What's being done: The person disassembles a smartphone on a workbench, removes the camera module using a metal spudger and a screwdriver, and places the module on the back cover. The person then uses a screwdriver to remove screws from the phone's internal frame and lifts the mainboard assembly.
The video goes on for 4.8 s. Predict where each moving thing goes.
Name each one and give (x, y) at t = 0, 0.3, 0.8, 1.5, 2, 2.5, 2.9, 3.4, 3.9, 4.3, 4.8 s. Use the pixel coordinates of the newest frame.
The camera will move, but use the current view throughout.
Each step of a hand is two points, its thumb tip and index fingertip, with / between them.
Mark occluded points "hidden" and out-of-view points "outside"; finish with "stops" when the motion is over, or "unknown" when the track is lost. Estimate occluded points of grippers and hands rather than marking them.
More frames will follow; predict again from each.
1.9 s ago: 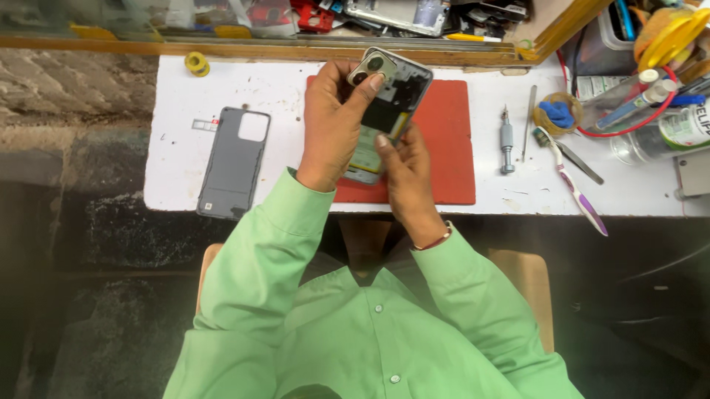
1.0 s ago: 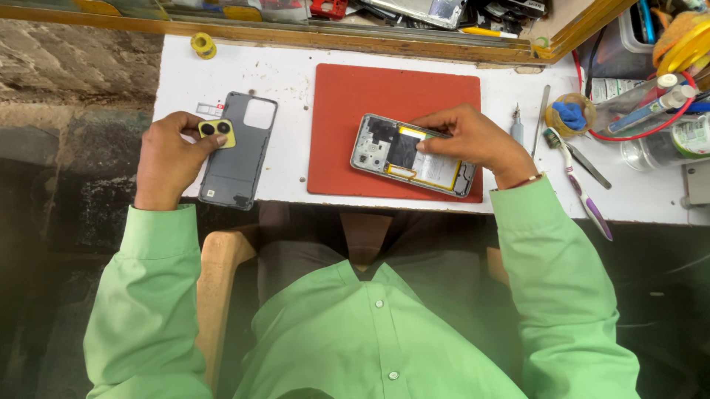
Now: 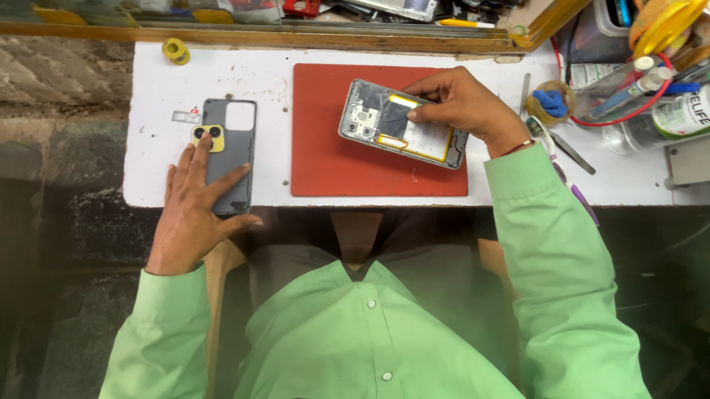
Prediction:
opened smartphone: (404, 124) (400, 128) (398, 134) (395, 137) (381, 138) (381, 139) (382, 138) (389, 143) stops
gold camera module cover: (207, 137) (230, 143) (222, 141) (216, 131) (198, 110) stops
gray phone back cover: (227, 156) (245, 162) (238, 160) (236, 147) (220, 126) stops
gray precision screwdriver: (496, 124) (496, 124) (496, 124) (496, 124) (496, 124) (496, 124) (496, 124) (496, 124) (498, 125) (451, 144) (357, 167)
left hand: (260, 226)/(247, 168) (276, 224)/(268, 187) (278, 207)/(266, 180) (275, 201)/(265, 168) (277, 178)/(264, 135) (345, 172)/(335, 109) (345, 172)/(330, 108) (351, 181)/(338, 116) stops
right hand: (413, 118)/(399, 96) (407, 123)/(394, 100) (404, 128)/(392, 106) (402, 132)/(390, 109) (383, 132)/(374, 113) (396, 122)/(398, 102) (411, 182)/(418, 177) (514, 254)/(515, 230) (491, 133)/(511, 127) (472, 165)/(476, 146) (399, 185)/(392, 167)

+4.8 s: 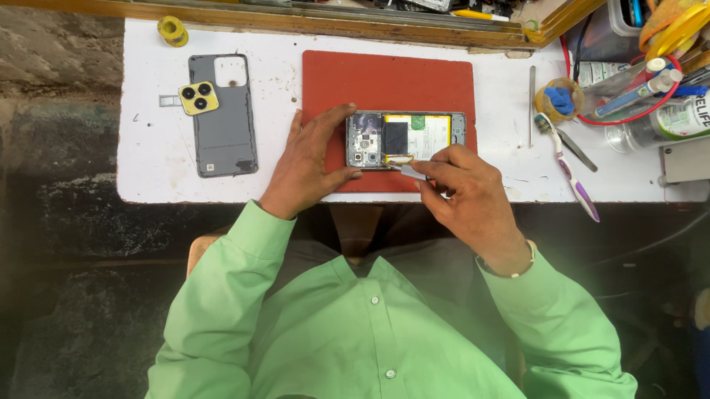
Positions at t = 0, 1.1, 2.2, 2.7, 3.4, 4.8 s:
gray precision screwdriver: (418, 173) (385, 154) (410, 153) (447, 139) (417, 139) (393, 125)
left hand: (361, 178)/(351, 109) (360, 177)/(352, 108) (354, 166)/(358, 132) (384, 149)/(377, 146) (342, 153)/(344, 142) (352, 178)/(347, 112)
right hand: (421, 183)/(414, 165) (386, 163)/(378, 134) (417, 167)/(405, 154) (440, 157)/(444, 140) (413, 148)/(416, 128) (378, 134)/(381, 116)

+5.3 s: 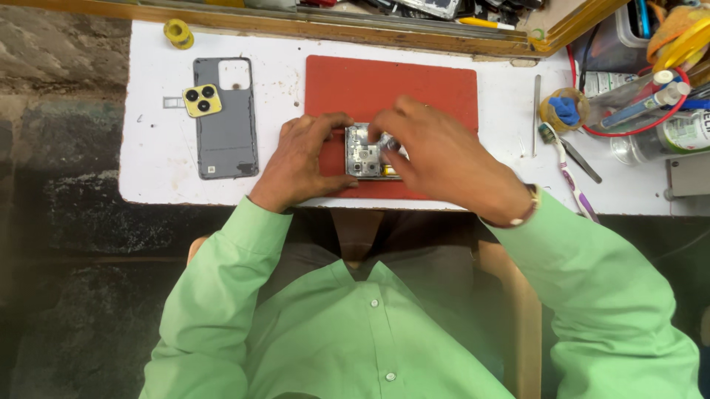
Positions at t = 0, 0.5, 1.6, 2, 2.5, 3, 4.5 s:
gray precision screwdriver: (387, 142) (404, 156) (419, 160) (428, 162) (402, 169) (370, 166) (365, 164)
left hand: (353, 187)/(349, 121) (354, 178)/(352, 126) (338, 153)/(344, 143) (342, 168)/(348, 133) (351, 185)/(352, 127) stops
right hand: (382, 150)/(379, 125) (404, 165)/(396, 150) (423, 169)/(425, 154) (428, 174)/(431, 157) (407, 174)/(405, 162) (372, 176)/(370, 155) (358, 172)/(352, 142)

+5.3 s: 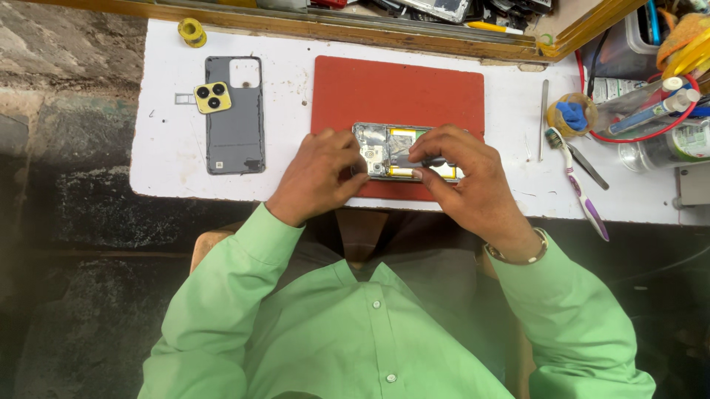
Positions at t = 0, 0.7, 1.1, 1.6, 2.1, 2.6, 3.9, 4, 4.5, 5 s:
gray precision screwdriver: (413, 163) (415, 171) (421, 171) (424, 170) (415, 177) (409, 170) (362, 153) (362, 154) (360, 160) (388, 160)
left hand: (365, 180)/(358, 175) (368, 168)/(363, 162) (366, 172)/(363, 168) (365, 171)/(369, 167) (365, 173)/(364, 165) (342, 159)/(341, 155) (334, 159)/(335, 150) (335, 158)/(335, 148) (333, 157)/(335, 149) (344, 172)/(347, 152)
right hand: (420, 172)/(417, 159) (418, 182)/(419, 170) (421, 181)/(424, 170) (424, 181)/(428, 168) (414, 187)/(419, 175) (405, 178)/(411, 159) (347, 167)/(354, 132) (354, 158)/(352, 139) (353, 169)/(346, 137) (399, 172)/(388, 163)

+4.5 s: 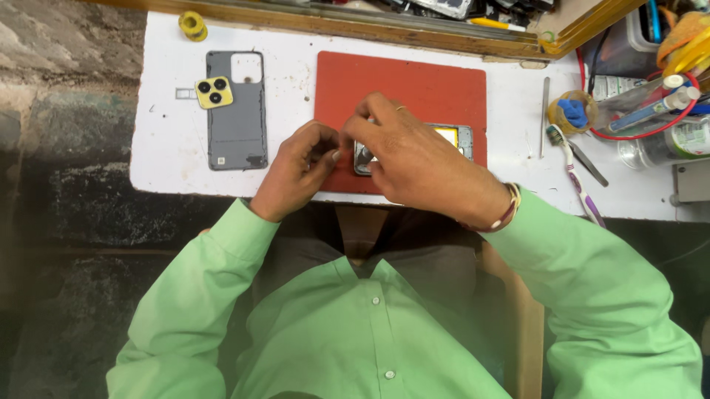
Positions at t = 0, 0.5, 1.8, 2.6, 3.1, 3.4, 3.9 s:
gray precision screwdriver: (365, 156) (393, 156) (404, 146) (374, 139) (379, 137) (388, 141) (423, 146)
left hand: (336, 153)/(339, 146) (347, 168)/(350, 149) (337, 141)/(349, 129) (333, 140)/(346, 128) (334, 140)/(347, 129) (336, 141)/(348, 128) (366, 158)/(365, 142)
right hand: (358, 165)/(351, 133) (404, 168)/(394, 159) (402, 154)/(401, 138) (363, 148)/(353, 118) (363, 148)/(369, 116) (381, 153)/(385, 136) (426, 159)/(430, 151)

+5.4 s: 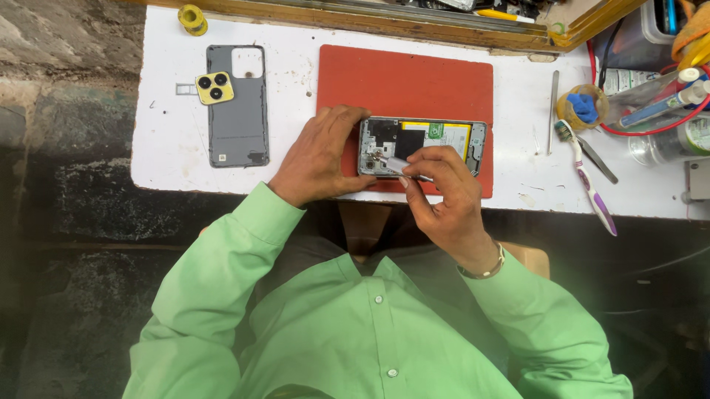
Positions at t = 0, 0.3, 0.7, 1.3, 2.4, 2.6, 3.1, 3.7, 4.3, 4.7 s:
gray precision screwdriver: (403, 167) (397, 165) (371, 144) hidden (374, 128) (378, 144) (439, 139) (442, 143) (544, 144) (528, 138)
left hand: (369, 182)/(365, 113) (370, 182)/(366, 114) (367, 183)/(361, 117) (370, 180)/(363, 113) (367, 182)/(366, 113) (368, 183)/(365, 113) (370, 154)/(367, 134) (395, 137)/(398, 128) (365, 151)/(345, 102) (367, 188)/(373, 110)
right hand: (405, 178)/(411, 169) (401, 174)/(401, 167) (380, 149)/(375, 142) (359, 137)/(350, 117) (360, 148)/(371, 111) (382, 155)/(370, 143) (433, 151)/(447, 136) (437, 155)/(450, 142) (536, 146)/(551, 143) (512, 145)/(531, 137)

